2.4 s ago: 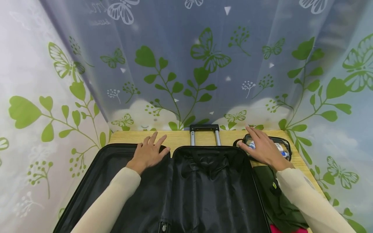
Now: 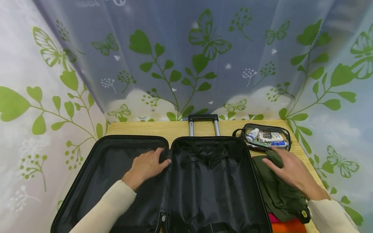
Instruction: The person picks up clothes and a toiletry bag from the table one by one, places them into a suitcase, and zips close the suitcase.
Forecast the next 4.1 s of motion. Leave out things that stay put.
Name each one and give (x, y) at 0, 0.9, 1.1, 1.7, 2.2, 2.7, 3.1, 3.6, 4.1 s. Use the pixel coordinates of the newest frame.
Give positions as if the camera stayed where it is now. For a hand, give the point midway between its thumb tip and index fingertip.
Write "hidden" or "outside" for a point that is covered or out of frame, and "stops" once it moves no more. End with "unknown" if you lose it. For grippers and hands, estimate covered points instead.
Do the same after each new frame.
left hand: (167, 153) (167, 160) (168, 161) (169, 164) stops
right hand: (263, 151) (275, 163) (278, 166) (290, 167) (291, 165) (283, 170) (285, 171) (285, 164) (286, 164)

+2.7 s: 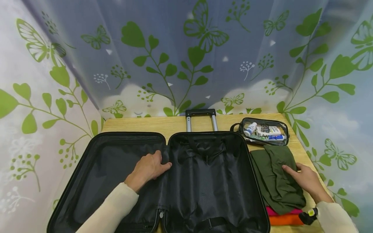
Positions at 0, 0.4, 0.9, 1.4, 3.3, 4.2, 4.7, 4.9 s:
olive green folded garment: (277, 179) (277, 179) (278, 178) (279, 177) hidden (263, 168) (253, 172) (250, 173)

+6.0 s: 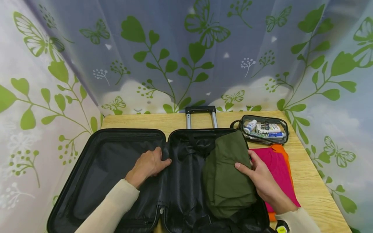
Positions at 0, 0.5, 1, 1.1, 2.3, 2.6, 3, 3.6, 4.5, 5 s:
olive green folded garment: (230, 175) (229, 178) (229, 180) (228, 181) (227, 182) stops
right hand: (234, 155) (234, 159) (235, 160) (235, 161) (242, 162) (259, 157) (270, 159) (279, 162) (283, 164) (280, 165)

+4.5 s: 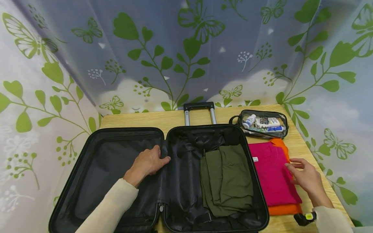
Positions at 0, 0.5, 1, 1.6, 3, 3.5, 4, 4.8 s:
pink folded T-shirt: (273, 174) (273, 174) (273, 173) (275, 173) (279, 162) (284, 158) (279, 155) (258, 162)
right hand: (283, 158) (280, 159) (277, 159) (275, 159) (285, 144) (292, 140) (288, 138) (267, 143)

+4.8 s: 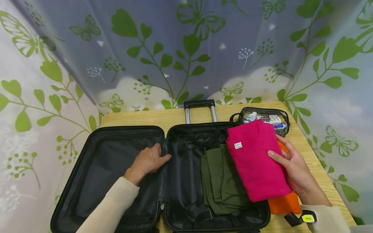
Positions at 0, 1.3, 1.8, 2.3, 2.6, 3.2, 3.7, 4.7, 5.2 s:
pink folded T-shirt: (259, 161) (235, 171) (232, 173) (231, 174) (232, 175) stops
right hand: (268, 141) (242, 151) (237, 153) (237, 155) (240, 155) (256, 148) (259, 150) (265, 152) (271, 153)

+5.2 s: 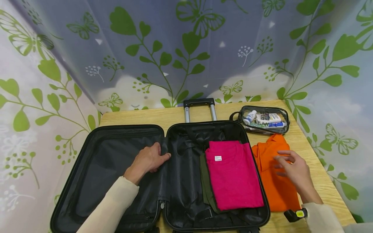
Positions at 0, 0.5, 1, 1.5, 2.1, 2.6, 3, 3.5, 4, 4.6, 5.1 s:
left hand: (166, 154) (166, 154) (166, 154) (166, 154) (166, 154) (167, 148) (167, 146) (167, 145) (172, 148) (173, 153) (174, 155)
right hand: (271, 152) (277, 153) (283, 153) (287, 156) (286, 157) (285, 157) (283, 157) stops

